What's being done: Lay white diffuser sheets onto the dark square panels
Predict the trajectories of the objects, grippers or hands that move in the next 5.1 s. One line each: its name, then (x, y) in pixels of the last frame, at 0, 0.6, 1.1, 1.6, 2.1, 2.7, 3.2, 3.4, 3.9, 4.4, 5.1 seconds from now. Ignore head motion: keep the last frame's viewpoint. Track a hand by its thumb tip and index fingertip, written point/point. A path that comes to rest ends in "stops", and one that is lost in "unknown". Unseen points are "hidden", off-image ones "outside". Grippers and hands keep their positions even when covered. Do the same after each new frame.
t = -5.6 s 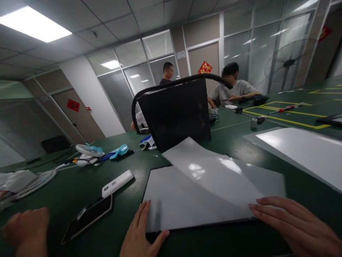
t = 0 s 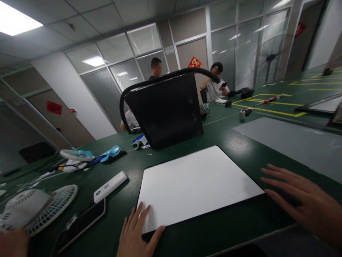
translucent film sheet: (294, 143) (249, 157) (212, 169) (195, 185) stops
left hand: (156, 225)/(148, 206) (158, 224)/(149, 207) (154, 220)/(137, 201) (155, 220)/(135, 200) (156, 223)/(146, 202) (155, 223)/(149, 205) (155, 224)/(149, 206) (155, 223)/(148, 206) (152, 221)/(149, 207) (150, 222)/(148, 208) (154, 223)/(153, 205)

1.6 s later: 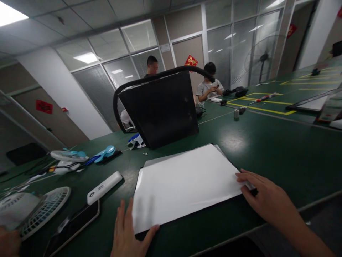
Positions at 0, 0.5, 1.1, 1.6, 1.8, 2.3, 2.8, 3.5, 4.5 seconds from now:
left hand: (149, 220)/(129, 202) (150, 224)/(141, 203) (150, 224)/(143, 206) (149, 225)/(144, 207) (149, 224)/(142, 207) (147, 222)/(144, 208) (145, 223)/(142, 209) (149, 224)/(147, 206) (139, 223)/(139, 214)
right hand: (243, 186)/(236, 179) (244, 187)/(236, 179) (244, 181)/(237, 172) (242, 186)/(235, 180) (242, 185)/(235, 180) (242, 186)/(236, 180) (232, 196)/(228, 183) (232, 193)/(225, 184) (236, 190)/(230, 185)

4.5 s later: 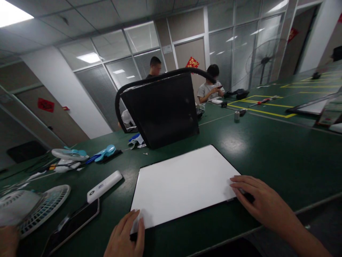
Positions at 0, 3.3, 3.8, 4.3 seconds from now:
dark rectangular panel: (188, 186) (274, 181) (261, 183) (247, 185)
translucent film sheet: hidden hidden (236, 155) (232, 150)
white diffuser sheet: hidden hidden (301, 151) (289, 147)
translucent film sheet: (188, 186) (281, 172) hidden hidden
left hand: (140, 221)/(139, 212) (237, 160)/(233, 162) unknown

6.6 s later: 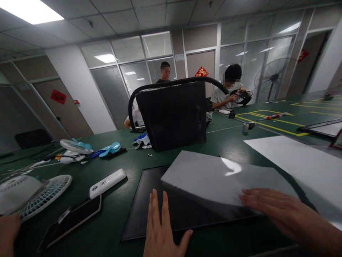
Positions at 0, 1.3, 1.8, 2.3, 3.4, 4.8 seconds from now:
translucent film sheet: (224, 182) (189, 192) (189, 192) (189, 192) (189, 192) hidden
translucent film sheet: hidden (290, 194) (254, 190) (226, 187) (195, 206) (194, 190)
left hand: (181, 226)/(165, 194) (182, 226)/(179, 209) (182, 225)/(179, 208) (175, 221)/(160, 197) (180, 236)/(185, 216) (147, 217)/(134, 208)

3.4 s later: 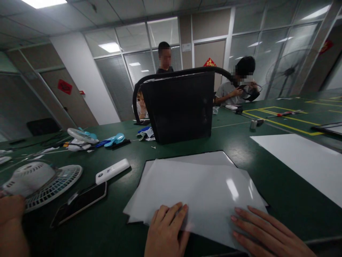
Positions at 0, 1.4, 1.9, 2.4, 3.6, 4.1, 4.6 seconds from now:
translucent film sheet: (198, 198) (196, 183) (196, 183) (196, 183) hidden hidden hidden
white diffuser sheet: (307, 161) (307, 161) hidden hidden (201, 185) (190, 186) (190, 186)
translucent film sheet: hidden hidden (311, 164) (311, 164) (311, 164) (311, 164) (247, 174)
left hand: (181, 225)/(187, 207) (150, 205)/(138, 196) (153, 211)/(152, 200) (151, 206)/(133, 192) (153, 212)/(155, 199) (154, 210)/(156, 198) (153, 208)/(144, 192)

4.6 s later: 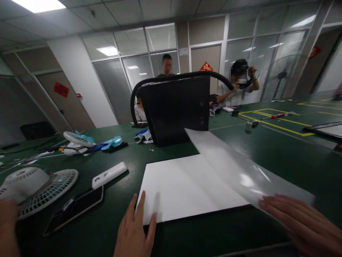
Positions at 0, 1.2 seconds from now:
translucent film sheet: (243, 175) (196, 184)
left hand: (151, 212)/(143, 195) (150, 216)/(150, 208)
right hand: (275, 223)/(257, 209) (257, 204)/(241, 189)

